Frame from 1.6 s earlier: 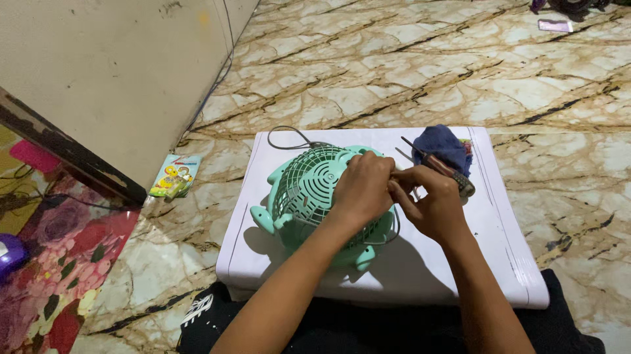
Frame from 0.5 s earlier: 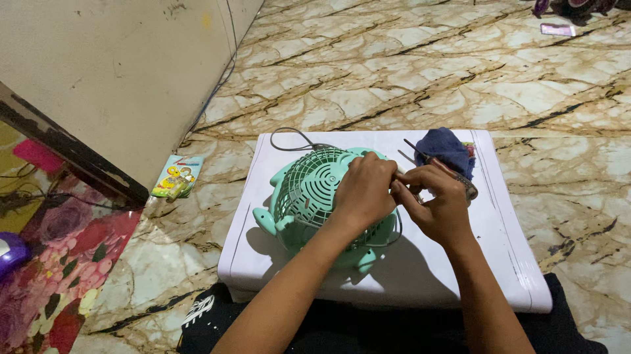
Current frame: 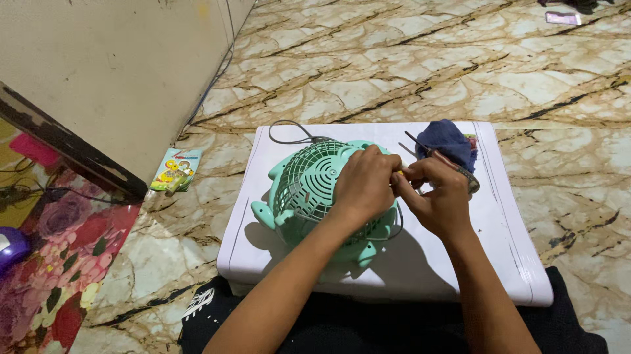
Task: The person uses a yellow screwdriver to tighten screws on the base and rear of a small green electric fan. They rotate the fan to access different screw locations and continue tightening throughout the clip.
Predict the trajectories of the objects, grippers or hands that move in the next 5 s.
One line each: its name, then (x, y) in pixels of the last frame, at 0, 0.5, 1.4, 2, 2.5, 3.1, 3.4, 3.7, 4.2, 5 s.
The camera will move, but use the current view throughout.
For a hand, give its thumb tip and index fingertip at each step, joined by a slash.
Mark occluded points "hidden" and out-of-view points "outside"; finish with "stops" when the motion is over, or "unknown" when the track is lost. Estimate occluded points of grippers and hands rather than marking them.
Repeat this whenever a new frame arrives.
small green electric fan: (325, 200) (326, 200) (327, 205) (329, 196) (338, 173) (332, 179) (327, 177) (322, 174) (325, 171) (304, 199)
yellow screwdriver: hidden (403, 173) (403, 178) (400, 201) (422, 180) (431, 177) (425, 176) (415, 183) (417, 173) (451, 156)
left hand: (396, 182)/(396, 175) (395, 180)/(394, 171) (389, 188)/(393, 151) (276, 155)/(283, 177) (268, 183)/(262, 162) (267, 232)/(248, 189) (265, 228)/(245, 190) (258, 216)/(249, 190) (274, 215)/(249, 187) (245, 207)/(237, 195)
right hand: (396, 176)/(405, 176) (395, 172)/(408, 177) (391, 180)/(403, 178) (383, 199)/(395, 218) (408, 175)/(403, 161) (411, 167)/(409, 150) (404, 167)/(404, 146) (395, 172)/(396, 149) (398, 164)/(398, 140) (431, 151)/(430, 148)

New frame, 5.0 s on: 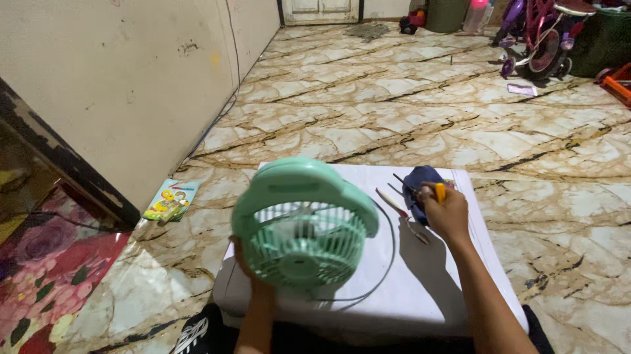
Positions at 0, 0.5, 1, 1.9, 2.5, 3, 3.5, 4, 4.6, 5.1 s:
small green electric fan: (303, 226) (279, 231) (277, 229) (277, 228) (291, 211) (299, 194) (304, 190) (299, 188) (269, 148) (275, 163)
yellow screwdriver: (440, 194) (403, 189) (398, 188) (454, 148) (415, 203) (409, 218) (405, 223) (407, 222) (418, 218) (417, 218)
blue cloth with brown screwdriver: (422, 190) (422, 190) (422, 190) (450, 158) (429, 182) (418, 199) stops
red and white toothbrush: (400, 212) (400, 212) (383, 216) (380, 228) stops
left hand: (247, 230)/(236, 219) (243, 234)/(247, 227) (246, 231)/(251, 226) (246, 231)/(254, 227) (239, 222)/(242, 216) (230, 221)/(240, 213) (239, 215)/(246, 213) (232, 215)/(244, 210) (192, 204)/(216, 183) (220, 223)/(213, 208)
right hand: (422, 188)/(421, 185) (407, 203)/(411, 199) (386, 195)/(401, 196) (445, 162)/(453, 154) (413, 208)/(412, 199) (410, 225)/(406, 219) (403, 233)/(395, 215) (406, 229)/(403, 219) (413, 226)/(415, 216) (410, 223)/(414, 218)

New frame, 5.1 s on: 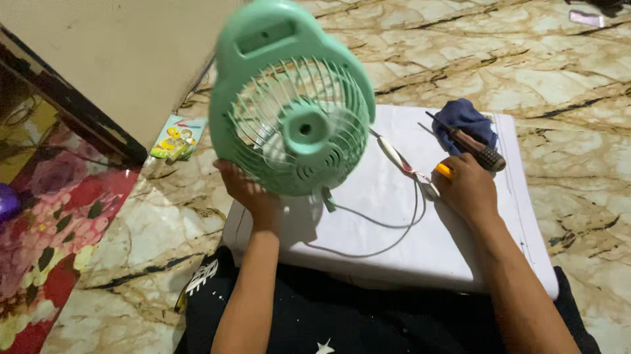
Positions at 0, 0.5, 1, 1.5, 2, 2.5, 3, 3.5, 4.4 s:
small green electric fan: (292, 106) (349, 155) (347, 159) (332, 151) (328, 153) (331, 152) (331, 152) (333, 151) (336, 144)
yellow screwdriver: (445, 171) (468, 158) (420, 144) (384, 123) (368, 107) (385, 110) (413, 116) (409, 140) (362, 175)
left hand: (234, 168)/(227, 154) (264, 171)/(279, 161) (282, 146)/(261, 120) (327, 103)/(324, 77) (323, 109)/(320, 60) (333, 126)/(341, 107) (340, 117)/(338, 111) (342, 118)/(339, 112) (340, 121)/(340, 106)
right hand: (436, 177)/(441, 171) (446, 147)/(449, 148) (387, 129)/(387, 124) (356, 118)/(354, 105) (342, 110)/(355, 102) (348, 119)/(357, 105) (436, 90)/(394, 108) (402, 133)/(398, 122) (346, 155)/(343, 137)

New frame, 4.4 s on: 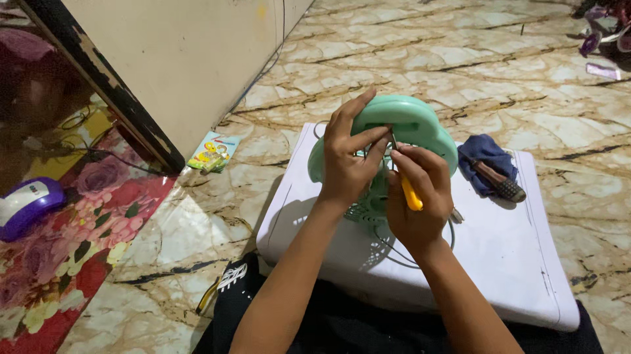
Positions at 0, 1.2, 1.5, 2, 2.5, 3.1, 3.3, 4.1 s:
small green electric fan: (383, 159) (382, 158) (381, 159) (379, 159) (381, 160) (392, 132) stops
yellow screwdriver: (408, 187) (400, 188) (402, 185) (437, 166) (450, 157) (436, 228) (365, 231) (329, 206)
left hand: (387, 140)/(389, 127) (388, 139)/(388, 127) (385, 138)/(385, 128) (363, 142)/(372, 128) (342, 141)/(337, 143) (352, 105)/(344, 125) (356, 102)/(349, 124) (356, 109)/(349, 127)
right hand: (394, 169)/(395, 152) (390, 166)/(389, 151) (389, 166)/(390, 150) (427, 157)/(421, 141) (445, 149)/(434, 135) (418, 224)/(410, 228) (367, 237)/(370, 233) (342, 212)/(342, 214)

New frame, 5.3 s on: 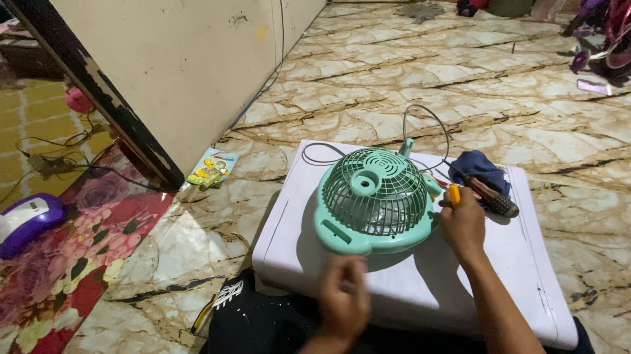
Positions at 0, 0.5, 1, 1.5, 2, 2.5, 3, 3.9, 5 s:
yellow screwdriver: (455, 195) (417, 238) (395, 263) (397, 264) (392, 266) (389, 257) (393, 258) (390, 264) (406, 236)
left hand: (358, 262)/(360, 262) (358, 252)/(361, 246) (364, 261)/(363, 254) (373, 269)/(370, 261) (372, 268)/(371, 262) (367, 268)/(367, 258) (367, 268)/(368, 262) (366, 276)/(375, 261) (364, 274)/(368, 270)
right hand: (448, 199)/(451, 197) (399, 236)/(400, 232) (386, 266)/(382, 255) (379, 267)/(380, 261) (384, 270)/(383, 261) (384, 263)/(387, 258) (384, 263)/(389, 261) (393, 278)/(388, 261) (404, 242)/(399, 230)

